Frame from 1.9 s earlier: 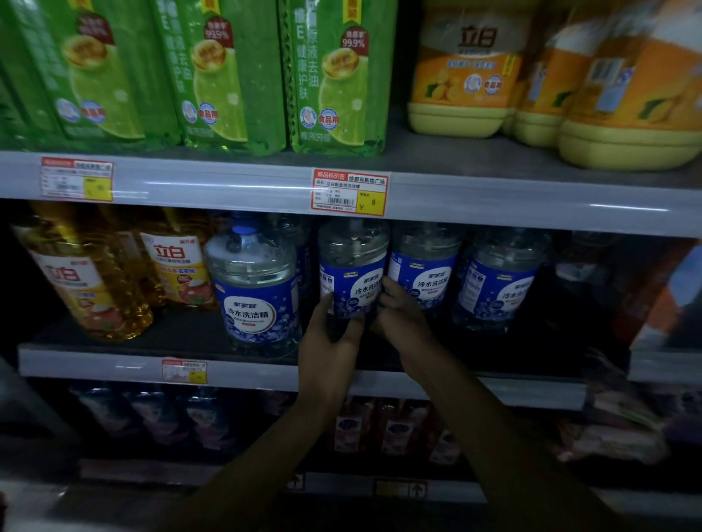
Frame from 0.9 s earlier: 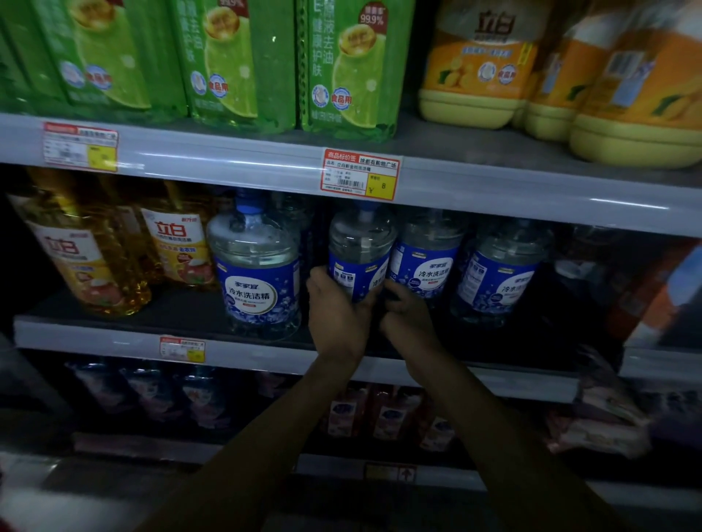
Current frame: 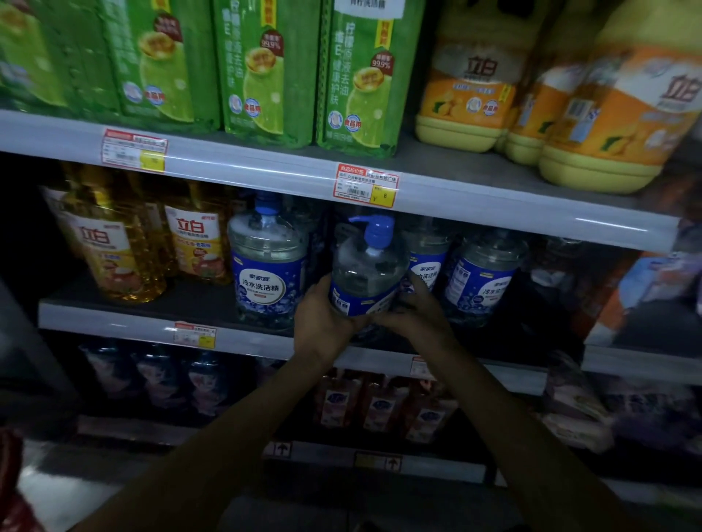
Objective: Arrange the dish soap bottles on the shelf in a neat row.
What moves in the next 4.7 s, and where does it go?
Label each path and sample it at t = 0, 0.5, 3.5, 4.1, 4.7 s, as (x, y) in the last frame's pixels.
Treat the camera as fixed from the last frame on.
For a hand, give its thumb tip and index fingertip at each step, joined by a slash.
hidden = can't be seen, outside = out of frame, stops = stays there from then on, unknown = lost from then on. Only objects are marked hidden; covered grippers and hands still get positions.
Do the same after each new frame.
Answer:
clear dish soap pump bottle with blue label: (366, 280) (397, 305) (431, 356) (391, 308) (355, 276)
left hand: (376, 321)/(345, 284) (397, 345)/(380, 289) (374, 304)/(358, 289) (372, 335)/(369, 297) (335, 295)/(328, 258)
right hand: (372, 322)/(389, 275) (391, 322)/(411, 286) (408, 353)/(428, 317) (376, 339)/(405, 276) (339, 306)/(372, 252)

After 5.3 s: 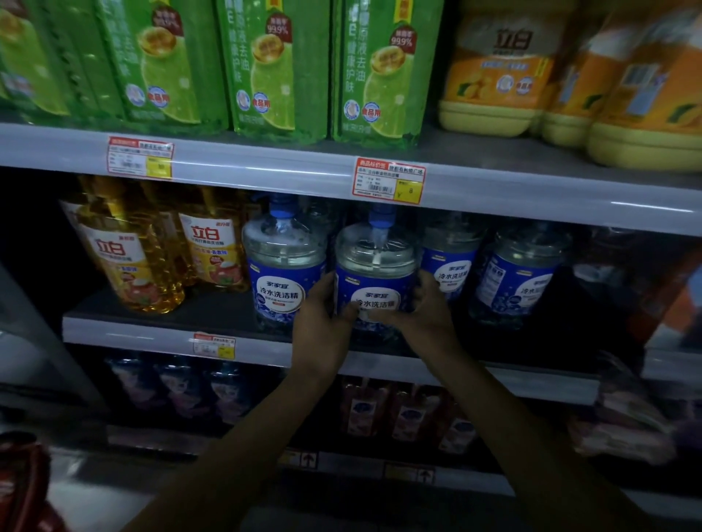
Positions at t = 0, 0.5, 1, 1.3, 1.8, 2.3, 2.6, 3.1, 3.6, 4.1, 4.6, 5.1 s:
clear dish soap pump bottle with blue label: (375, 280) (374, 281) (374, 264) (373, 258) stops
left hand: (354, 303)/(347, 273) (372, 313)/(358, 282) (372, 289)/(356, 267) (370, 280)/(350, 263) (370, 279)/(351, 266) (372, 279)/(352, 265) (375, 282)/(356, 264) (371, 289)/(358, 267) (381, 313)/(366, 286) (440, 339)/(420, 296) (449, 318)/(421, 273) (456, 292)/(410, 249)
right hand: (368, 317)/(400, 276) (374, 317)/(400, 304) (382, 300)/(399, 287) (380, 310)/(388, 277) (376, 312)/(388, 273) (381, 316)/(392, 275) (380, 315)/(393, 272) (373, 311)/(386, 267) (398, 334)/(416, 297) (445, 360)/(470, 309) (457, 338)/(480, 303) (461, 330)/(470, 305)

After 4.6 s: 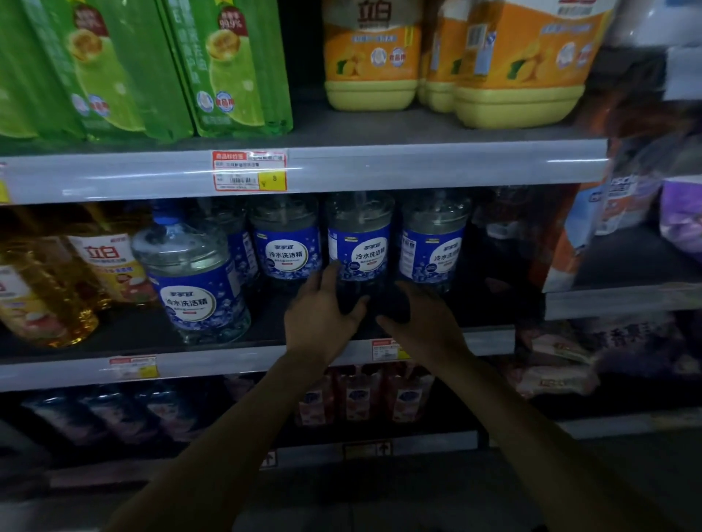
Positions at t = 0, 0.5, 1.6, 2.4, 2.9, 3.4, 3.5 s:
clear dish soap pump bottle with blue label: (359, 245) (361, 244) (358, 254) (369, 286) (377, 292) (406, 328) (416, 340)
left hand: (366, 296)/(335, 257) (375, 270)/(324, 235) (382, 275)/(330, 255) (361, 331)/(336, 279) (339, 306)/(335, 292) (381, 348)/(371, 297) (392, 352)/(383, 301)
right hand: (376, 314)/(397, 276) (382, 306)/(389, 280) (392, 301)/(400, 274) (350, 332)/(382, 266) (369, 338)/(391, 268) (400, 350)/(417, 289) (410, 357)/(417, 304)

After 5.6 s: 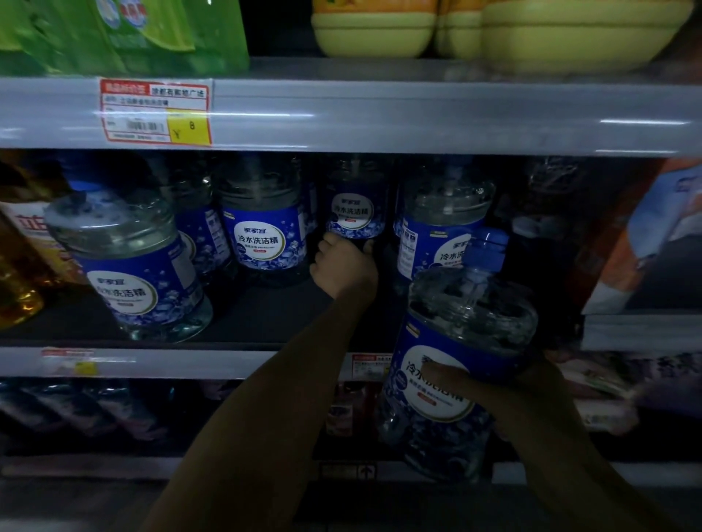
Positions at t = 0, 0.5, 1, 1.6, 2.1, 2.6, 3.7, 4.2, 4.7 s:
clear dish soap pump bottle with blue label: hidden hidden (448, 373) (409, 373) (340, 312) (338, 262) (338, 266) (346, 240) (344, 231)
clear dish soap pump bottle with blue label: (355, 208) (355, 205) (344, 199) (344, 199) (344, 199) (344, 199) hidden hidden hidden
left hand: (367, 241)/(330, 239) (369, 241)/(330, 240) (367, 257)/(330, 244) (323, 328)/(340, 303) (313, 337)/(301, 255) (329, 305)/(297, 225) (320, 302)/(300, 285) (330, 273)/(311, 269) (324, 279)/(310, 259)

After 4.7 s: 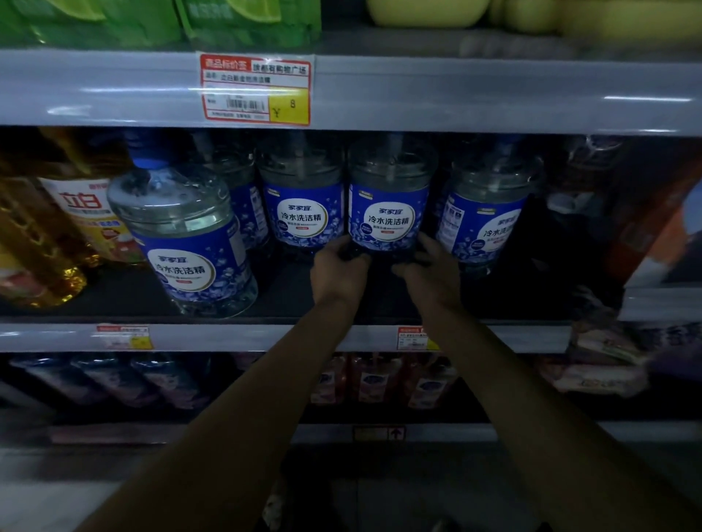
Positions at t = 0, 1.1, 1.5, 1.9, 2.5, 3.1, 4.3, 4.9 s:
clear dish soap pump bottle with blue label: (485, 216) (485, 216) (485, 216) (485, 216) (489, 215) (491, 215) (482, 244) (527, 268)
left hand: (366, 255)/(349, 236) (373, 283)/(365, 246) (418, 317)/(398, 244) (462, 311)/(444, 244) (470, 260)/(446, 232) (474, 264)/(464, 229) (458, 274)/(446, 228) (483, 310)/(456, 246)
right hand: (395, 268)/(415, 229) (395, 295)/(419, 252) (434, 324)/(479, 253) (487, 324)/(523, 269) (485, 276)/(503, 242) (485, 259)/(494, 232) (458, 260)/(488, 221) (489, 308)/(544, 227)

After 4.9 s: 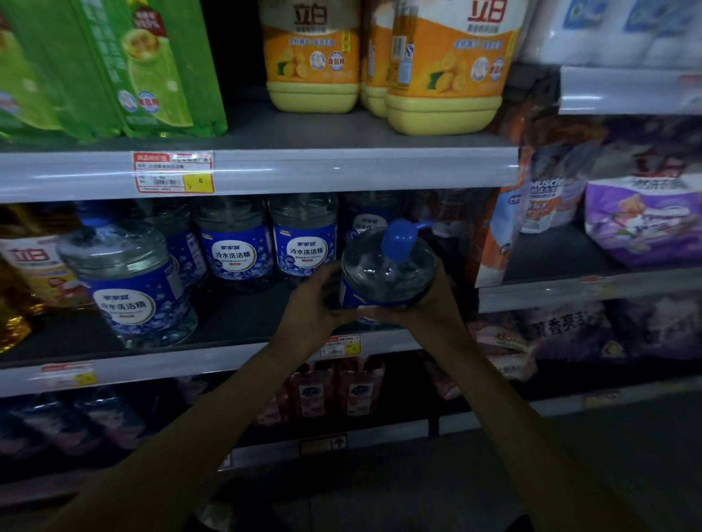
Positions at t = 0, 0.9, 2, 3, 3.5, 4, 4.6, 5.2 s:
clear dish soap pump bottle with blue label: (387, 277) (459, 328) hidden hidden (491, 340) (480, 343) (428, 341) (402, 271)
left hand: (368, 312)/(351, 267) (428, 339)/(423, 286) (388, 252)/(351, 253) (386, 245)/(347, 247) (391, 265)/(361, 260) (403, 290)/(388, 266) (414, 335)/(403, 295) (397, 312)/(373, 242)
right hand: (365, 309)/(408, 248) (434, 333)/(472, 286) unknown

